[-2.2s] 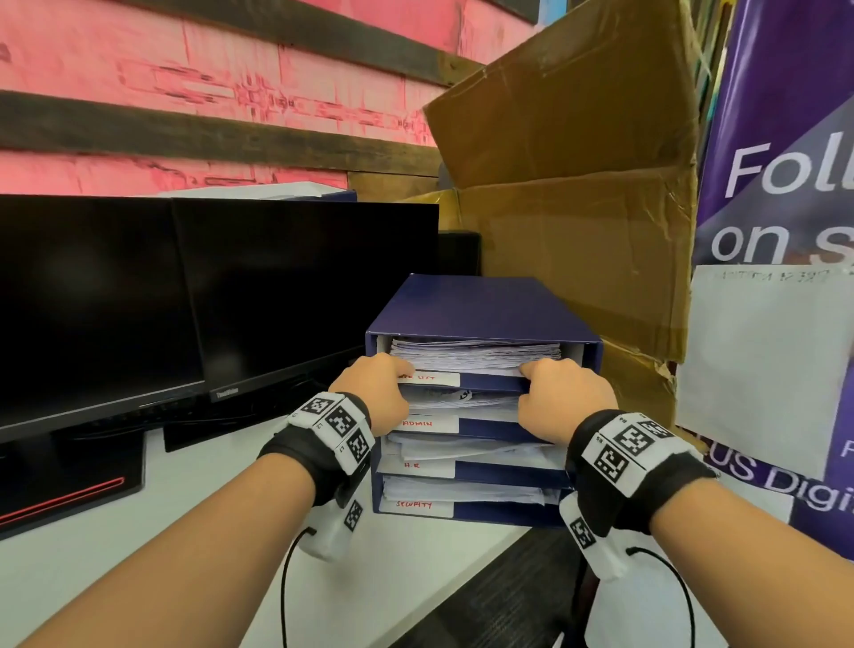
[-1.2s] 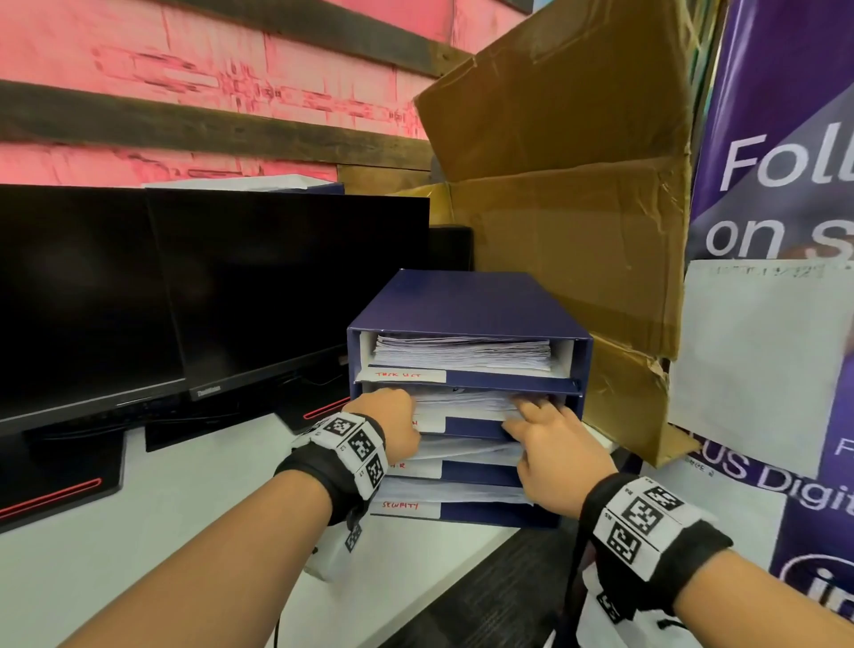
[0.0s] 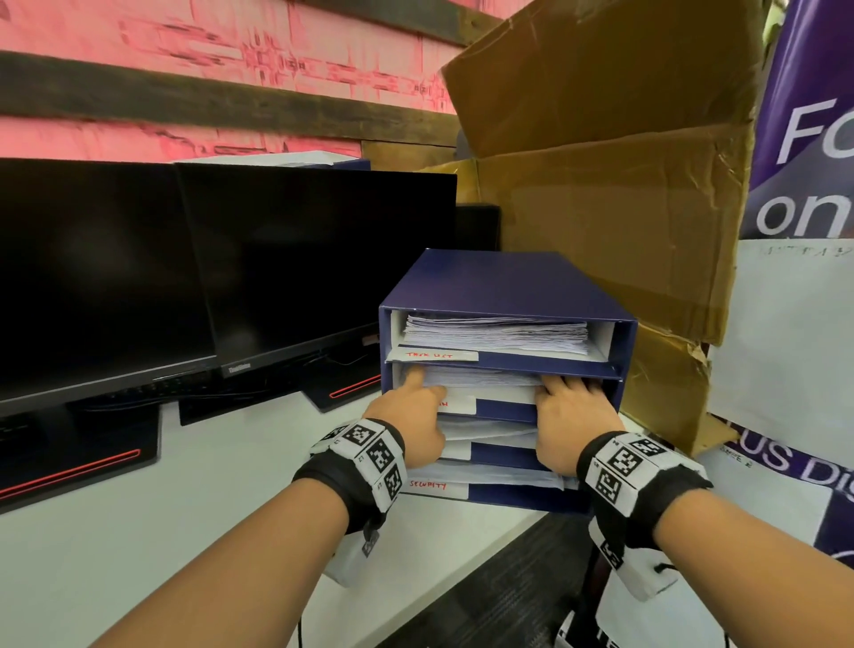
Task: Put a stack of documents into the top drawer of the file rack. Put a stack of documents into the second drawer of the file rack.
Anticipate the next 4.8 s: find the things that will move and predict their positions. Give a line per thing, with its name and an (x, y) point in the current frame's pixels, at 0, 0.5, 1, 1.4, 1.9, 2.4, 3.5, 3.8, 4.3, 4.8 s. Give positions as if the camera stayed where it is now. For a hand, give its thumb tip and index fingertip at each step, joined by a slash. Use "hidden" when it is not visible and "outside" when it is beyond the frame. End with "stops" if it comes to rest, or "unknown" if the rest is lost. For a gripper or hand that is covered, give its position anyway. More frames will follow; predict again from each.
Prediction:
printed paper stack marked ADMIN: (487, 385) (514, 413) (518, 436) (501, 466) (508, 623) (315, 506) (129, 454) (120, 456) (142, 453) (136, 469)
left hand: (432, 427)/(439, 402) (436, 441)/(432, 391) (401, 444)/(435, 433) (402, 490)/(397, 501) (435, 544)/(383, 472) (245, 431)/(238, 393) (101, 326)/(102, 319) (113, 332)/(116, 296) (109, 359)/(71, 327) (111, 370)/(67, 355)
right hand: (536, 433)/(534, 393) (553, 493)/(542, 443) (630, 411)/(622, 420) (563, 456)/(558, 461) (594, 589)/(552, 528) (441, 472)/(422, 421) (286, 332)/(283, 301) (284, 336)/(264, 280) (287, 331)/(305, 286) (284, 364)/(294, 303)

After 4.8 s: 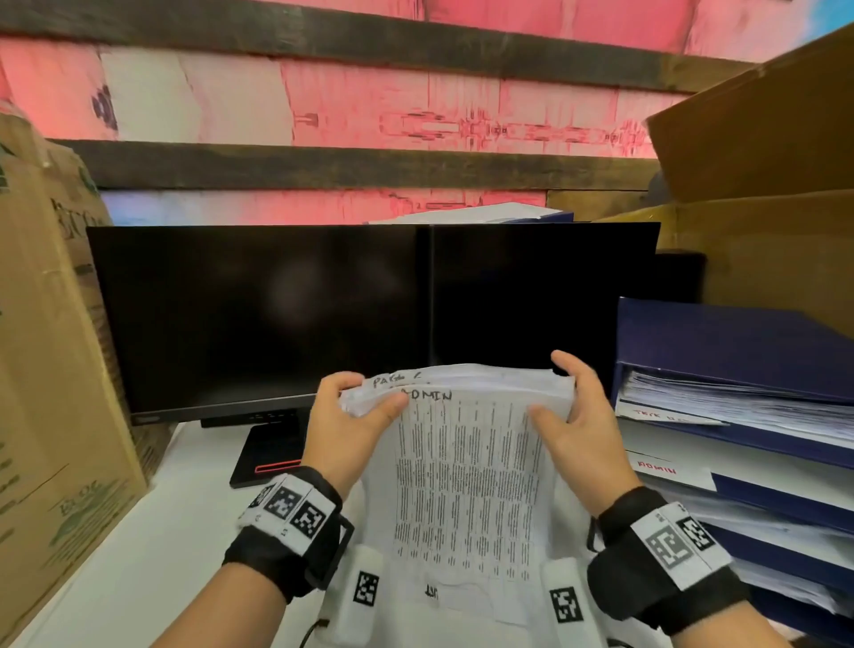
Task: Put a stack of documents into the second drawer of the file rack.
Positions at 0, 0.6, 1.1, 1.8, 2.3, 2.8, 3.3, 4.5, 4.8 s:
printed paper stack marked ADMIN: (464, 484) (446, 461) (453, 479) (448, 462) (443, 444) (452, 464) (447, 447) (698, 609) outside
left hand: (405, 392)/(373, 376) (407, 411)/(379, 385) (394, 406)/(373, 383) (385, 423)/(365, 400) (383, 406)/(378, 391) (382, 402)/(378, 384) (380, 462)/(372, 447) (591, 582)/(581, 556) (650, 604)/(631, 580)
right hand: (532, 406)/(545, 353) (502, 417)/(508, 367) (514, 398)/(537, 368) (505, 439)/(516, 399) (499, 413)/(499, 379) (514, 414)/(514, 388) (502, 466)/(502, 430) outside/(790, 605) outside

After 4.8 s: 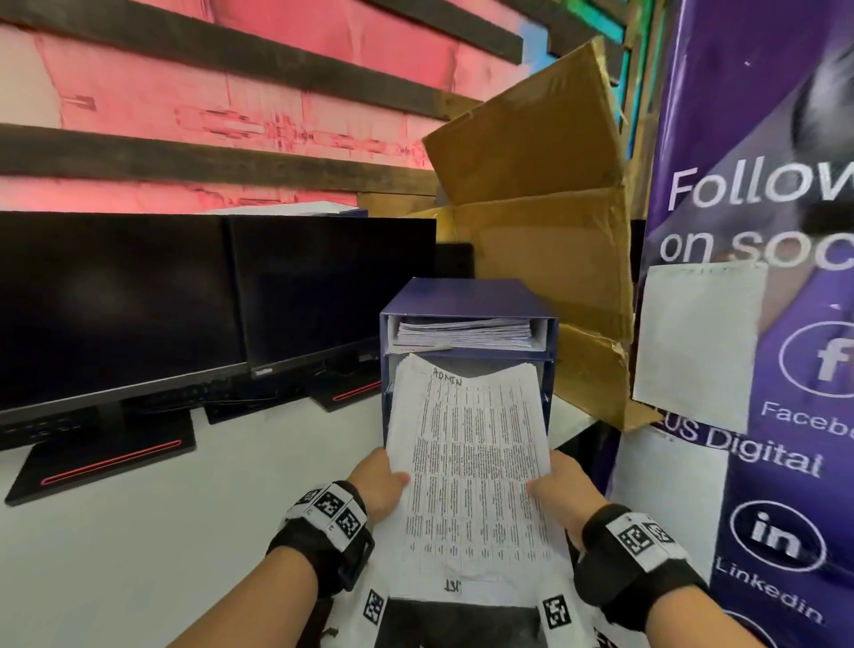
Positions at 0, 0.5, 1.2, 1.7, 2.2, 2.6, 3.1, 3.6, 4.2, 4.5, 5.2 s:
printed paper stack marked ADMIN: (468, 474) (476, 447) (468, 411) (469, 391) (466, 380) (466, 377) (465, 375) stops
left hand: (404, 469)/(399, 462) (409, 444)/(416, 448) (408, 418)/(409, 426) (416, 377)/(406, 394) (406, 384)/(404, 384) (407, 388)/(402, 383) (409, 388)/(418, 386) (402, 401)/(419, 388) (400, 418)/(412, 417) (403, 430)/(409, 425) (405, 429)/(407, 422)
right hand: (520, 476)/(509, 473) (540, 453)/(532, 442) (517, 412)/(522, 410) (531, 413)/(528, 413) (520, 389)/(522, 391) (521, 387)/(523, 390) (518, 381)/(523, 396) (518, 399)/(504, 393) (519, 406)/(506, 407) (517, 447)/(494, 422) (498, 445)/(489, 420)

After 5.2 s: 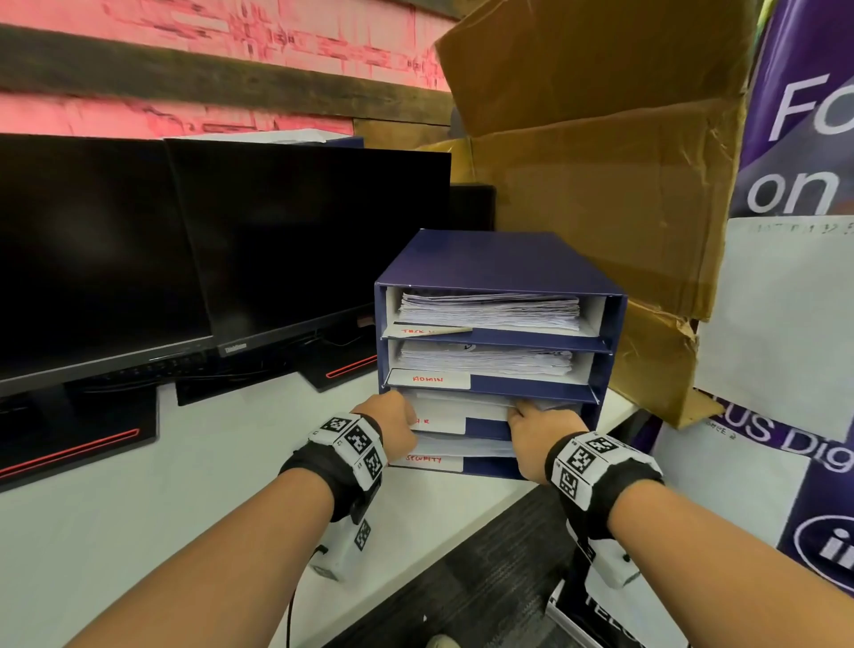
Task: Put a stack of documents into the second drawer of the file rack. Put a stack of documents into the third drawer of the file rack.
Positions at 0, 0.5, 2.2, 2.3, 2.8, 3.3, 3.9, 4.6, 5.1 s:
white paper stack marked H.R.: (464, 406) (466, 409) (485, 461) (487, 457) (478, 466) (468, 519) (430, 633) (223, 417) (160, 422)
left hand: (409, 432)/(411, 419) (400, 440)/(406, 440) (412, 442)/(400, 446) (407, 449)/(397, 456) (394, 460)/(372, 451) (398, 524)/(370, 494) (341, 619)/(346, 576) (172, 377)/(130, 347) (120, 315)/(8, 261)
right hand: (527, 452)/(515, 416) (545, 458)/(522, 417) (567, 551)/(550, 513) (571, 549)/(554, 515) (588, 432)/(587, 446) (541, 476)/(554, 469) (513, 591)/(487, 544) (325, 370)/(340, 320) (279, 311)/(279, 225)

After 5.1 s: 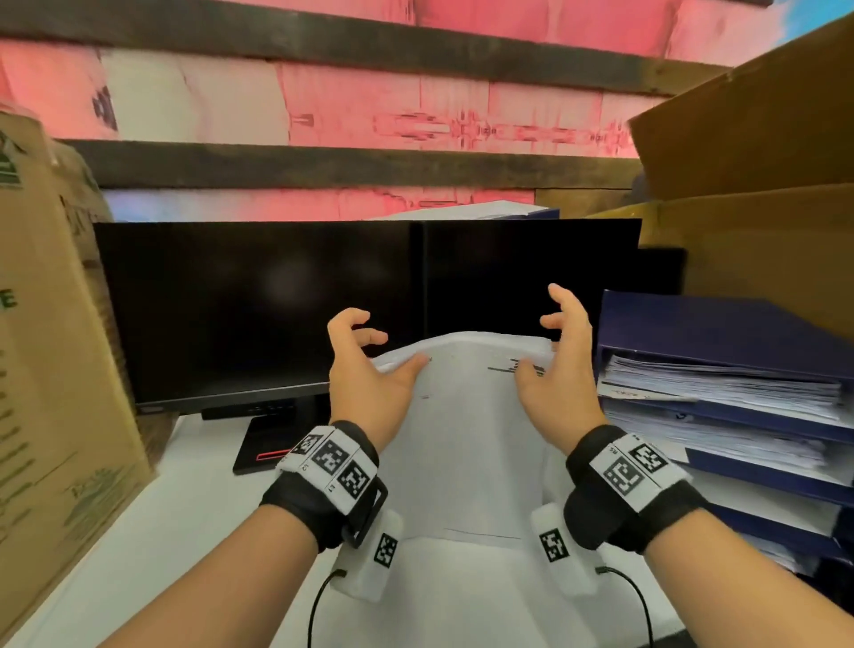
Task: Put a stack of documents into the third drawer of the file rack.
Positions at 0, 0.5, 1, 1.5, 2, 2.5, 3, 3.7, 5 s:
white paper stack marked H.R.: (463, 441) (458, 431) (458, 433) (464, 444) (455, 438) (453, 425) (464, 441) (673, 581) (708, 577)
left hand: (422, 354)/(373, 313) (407, 350)/(391, 352) (409, 374)/(385, 364) (418, 368)/(397, 352) (414, 378)/(391, 361) (394, 386)/(387, 376) (398, 444)/(393, 426) (579, 521)/(575, 500) (612, 494)/(596, 475)
right hand: (524, 363)/(538, 294) (514, 352)/(513, 332) (506, 377)/(518, 345) (525, 382)/(534, 353) (509, 404)/(510, 362) (507, 403)/(510, 369) (534, 460)/(529, 430) (798, 608)/(761, 555) (837, 602)/(813, 594)

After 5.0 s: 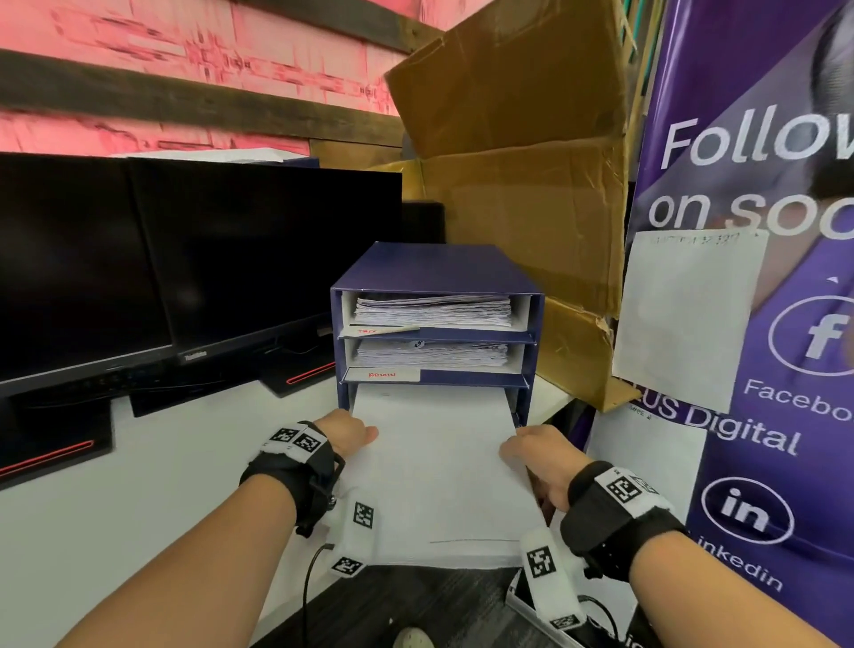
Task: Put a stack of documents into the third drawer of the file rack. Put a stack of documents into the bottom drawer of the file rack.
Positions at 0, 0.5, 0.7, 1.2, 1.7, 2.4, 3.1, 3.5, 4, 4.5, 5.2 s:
white paper stack marked H.R.: (438, 468) (431, 457) (433, 440) (432, 419) (431, 408) (428, 401) stops
left hand: (363, 423)/(356, 411) (367, 461)/(361, 471) (370, 433)/(356, 445) (368, 416)/(368, 423) (378, 421)/(367, 406) (378, 412)/(377, 399) (383, 457)/(375, 453) (381, 461)/(372, 460) (377, 453)/(370, 457) (378, 455)/(371, 461) (400, 457)/(391, 443)
right hand: (510, 456)/(500, 456) (507, 439)/(508, 423) (505, 437)/(500, 430) (495, 426)/(495, 421) (496, 412)/(503, 401) (489, 417)/(488, 406) (506, 483)/(482, 456) (492, 470)/(481, 453) (501, 483)/(492, 435) (484, 469)/(466, 431) (484, 469)/(473, 429)

